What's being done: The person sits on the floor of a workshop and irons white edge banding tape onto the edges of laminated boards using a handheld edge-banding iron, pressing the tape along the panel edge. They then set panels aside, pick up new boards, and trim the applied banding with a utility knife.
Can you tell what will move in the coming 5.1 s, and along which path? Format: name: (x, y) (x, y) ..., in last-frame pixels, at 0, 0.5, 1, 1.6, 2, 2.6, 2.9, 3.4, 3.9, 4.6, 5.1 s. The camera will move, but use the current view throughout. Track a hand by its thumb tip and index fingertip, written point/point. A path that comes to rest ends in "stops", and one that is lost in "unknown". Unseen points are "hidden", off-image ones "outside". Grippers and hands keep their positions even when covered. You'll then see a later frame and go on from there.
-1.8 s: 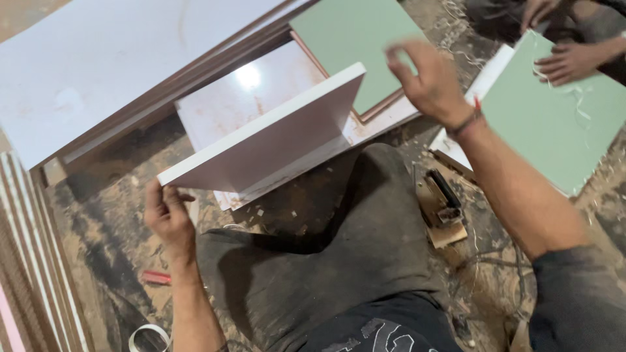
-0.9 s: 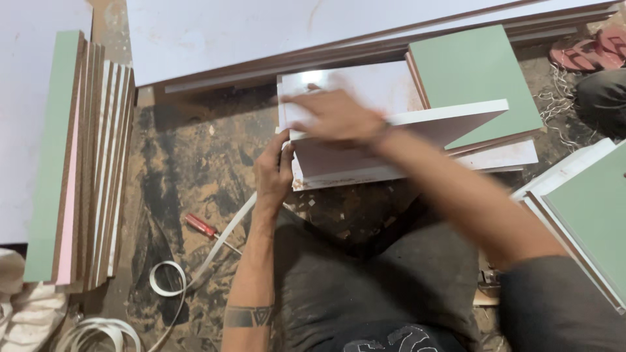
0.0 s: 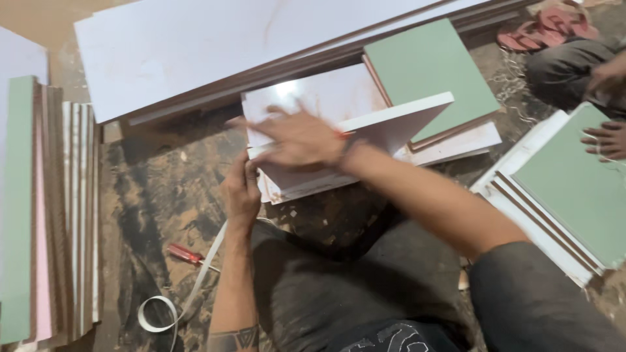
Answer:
pink laminated panel: (357, 142) (340, 157) (360, 151) (344, 151) (338, 150) (351, 147) (331, 152) (331, 150) (341, 147) (363, 142) (366, 146)
metal iron with black handle: (475, 244) (475, 244) (475, 244) (475, 244) (475, 244) (475, 244) (475, 244) (475, 244) (475, 244) (476, 239) (535, 117)
white edge banding tape: (181, 311) (181, 311) (181, 311) (181, 311) (181, 311) outside (225, 317) (228, 303) (230, 176) (242, 165) (238, 167)
left hand: (249, 161)/(249, 148) (253, 163)/(252, 150) (260, 170)/(258, 166) (262, 159)/(257, 145) (288, 167)/(274, 156) (310, 138)/(305, 124) (257, 156)/(252, 138) (248, 160)/(240, 155) (345, 131)/(347, 120) (366, 124)/(367, 118) (368, 125)/(366, 117)
right hand: (252, 160)/(234, 117) (406, 78)/(399, 87) (166, 162)/(195, 149) (431, 38)/(422, 66) (331, 142)/(331, 118) (402, 125)/(412, 93) (400, 115)/(407, 98) (401, 106)/(400, 93) (401, 107)/(403, 83) (460, 205)/(467, 202) (547, 78)/(542, 81)

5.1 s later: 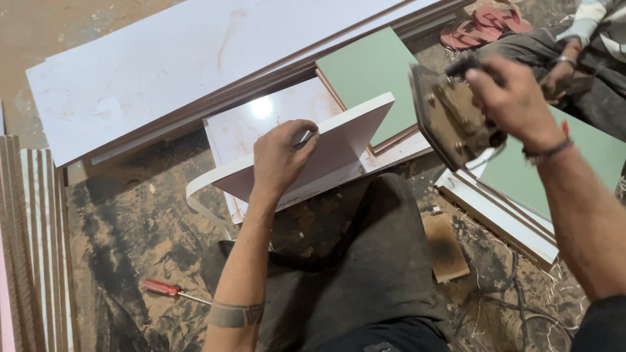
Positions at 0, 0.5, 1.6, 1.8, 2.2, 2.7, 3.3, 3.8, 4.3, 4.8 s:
pink laminated panel: (318, 156) (312, 162) (298, 164) (300, 163) (288, 174) (288, 170) (290, 175) stops
metal iron with black handle: (455, 112) (390, 97) (400, 89) (402, 88) (295, 133) (229, 161) (210, 165) (209, 167) stops
white edge banding tape: (193, 194) (190, 192) (189, 200) (188, 198) outside outside outside outside outside outside
left hand: (317, 137)/(313, 129) (316, 133)/(313, 128) (259, 162)/(255, 157) (259, 161)/(254, 158) (234, 171)/(231, 166) (209, 180)/(203, 173) (204, 172)/(207, 177) (210, 171)/(213, 176) (201, 166)/(204, 175) (202, 191)/(205, 191)
right hand: (470, 75)/(468, 78) (377, 55)/(390, 46) (393, 47)/(398, 27) (405, 46)/(413, 30) (285, 88)/(292, 72) (216, 109)/(231, 93) (204, 110)/(218, 95) stops

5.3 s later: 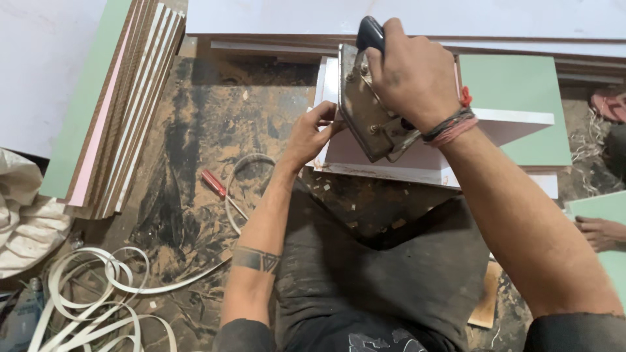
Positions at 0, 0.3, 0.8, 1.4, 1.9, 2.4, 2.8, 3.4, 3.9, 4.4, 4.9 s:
pink laminated panel: (416, 142) (406, 139) (415, 135) (439, 134) (410, 140) (414, 141) (407, 141) (426, 142) (404, 144) (412, 139) (438, 137)
metal iron with black handle: (377, 98) (443, 104) (576, 118) (366, 98) (519, 109) (528, 110) (521, 111) (390, 103) (474, 109) (569, 119) (359, 103)
left hand: (350, 119)/(346, 111) (347, 123)/(343, 116) (343, 122)/(342, 115) (338, 122)/(340, 108) (347, 120)/(343, 100) (379, 89)/(372, 74) (344, 115)/(342, 103) (335, 124)/(326, 93) (337, 121)/(334, 105) (338, 119)/(334, 107) (338, 115)/(338, 105)
right hand: (371, 50)/(392, 38) (440, 58)/(460, 46) (592, 76)/(622, 74) (337, 54)/(355, 48) (509, 65)/(530, 50) (510, 67)/(531, 53) (510, 69)/(528, 52) (363, 55)/(383, 45) (453, 69)/(477, 59) (573, 77)/(605, 67) (335, 57)/(351, 45)

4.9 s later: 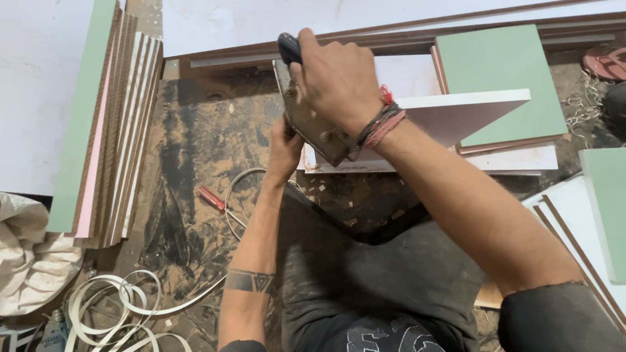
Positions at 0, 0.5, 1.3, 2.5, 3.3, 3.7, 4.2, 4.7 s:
pink laminated panel: (416, 125) (388, 137) (399, 131) (409, 128) (399, 131) (382, 133) (397, 139) (396, 139)
metal iron with black handle: (313, 108) (464, 98) (501, 267) hidden (504, 267) stops
left hand: (314, 118)/(312, 108) (314, 120)/(312, 112) (310, 120)/(307, 116) (333, 130)/(327, 109) (350, 92)/(330, 74) (496, 86)/(488, 67) (337, 77)/(335, 67) (327, 78)/(322, 70)
right hand: (296, 62)/(311, 48) (469, 50)/(495, 39) (485, 241)/(491, 227) (283, 109)/(282, 84) (524, 79)/(487, 83) (516, 80)/(493, 73) (438, 89)/(452, 47) (464, 98)/(462, 74)

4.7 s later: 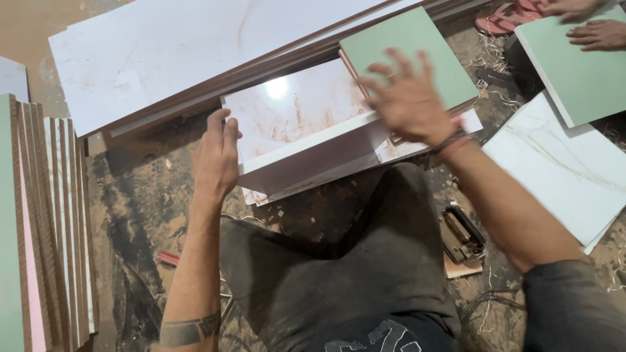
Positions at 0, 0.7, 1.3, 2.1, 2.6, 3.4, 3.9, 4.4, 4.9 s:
pink laminated panel: (318, 154) (360, 220) (566, 218) (528, 213) stops
green laminated panel: (406, 54) (406, 54) (406, 54) (416, 79) (379, 105) (377, 107) (376, 123) (320, 130) (319, 136)
white edge banding tape: (225, 303) (225, 303) (225, 303) (225, 303) (225, 303) (225, 303) (163, 213) (216, 178) (209, 191)
left hand: (229, 121)/(227, 112) (276, 232)/(265, 218) (353, 217)/(355, 206) (225, 272)/(209, 264) (212, 268)/(186, 263) (176, 252)/(153, 250) (232, 202)/(216, 193) (245, 215)/(226, 214) (242, 246)/(237, 234)
right hand: (364, 100)/(357, 78) (432, 232)/(420, 207) (535, 259)/(555, 250) (375, 141)/(397, 101) (350, 177)/(343, 133) (367, 157)/(347, 135) (364, 120)/(354, 113) (317, 121)/(303, 105) (312, 124)/(304, 110)

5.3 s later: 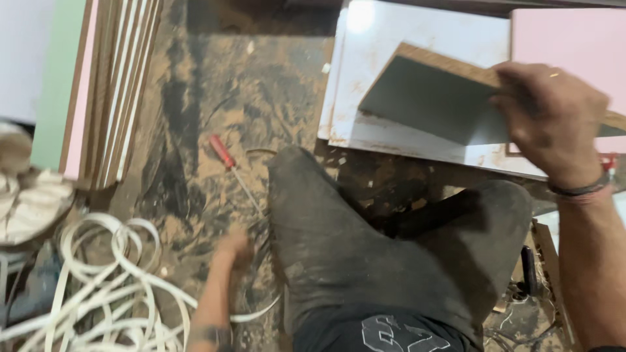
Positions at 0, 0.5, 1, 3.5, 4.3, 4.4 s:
green laminated panel: (455, 98) (436, 101) (458, 104) hidden hidden hidden
white edge banding tape: (249, 315) (259, 149) (363, 95) hidden hidden hidden
black power cord with connector: outside outside outside outside (561, 336) (559, 325)
left hand: (263, 230)/(257, 230) (273, 155)/(262, 153) (337, 111)/(336, 85) unknown
right hand: (495, 97)/(504, 78) (501, 102)/(506, 82) (489, 100)/(499, 69) outside (526, 324)/(530, 326) (530, 315)/(534, 321)

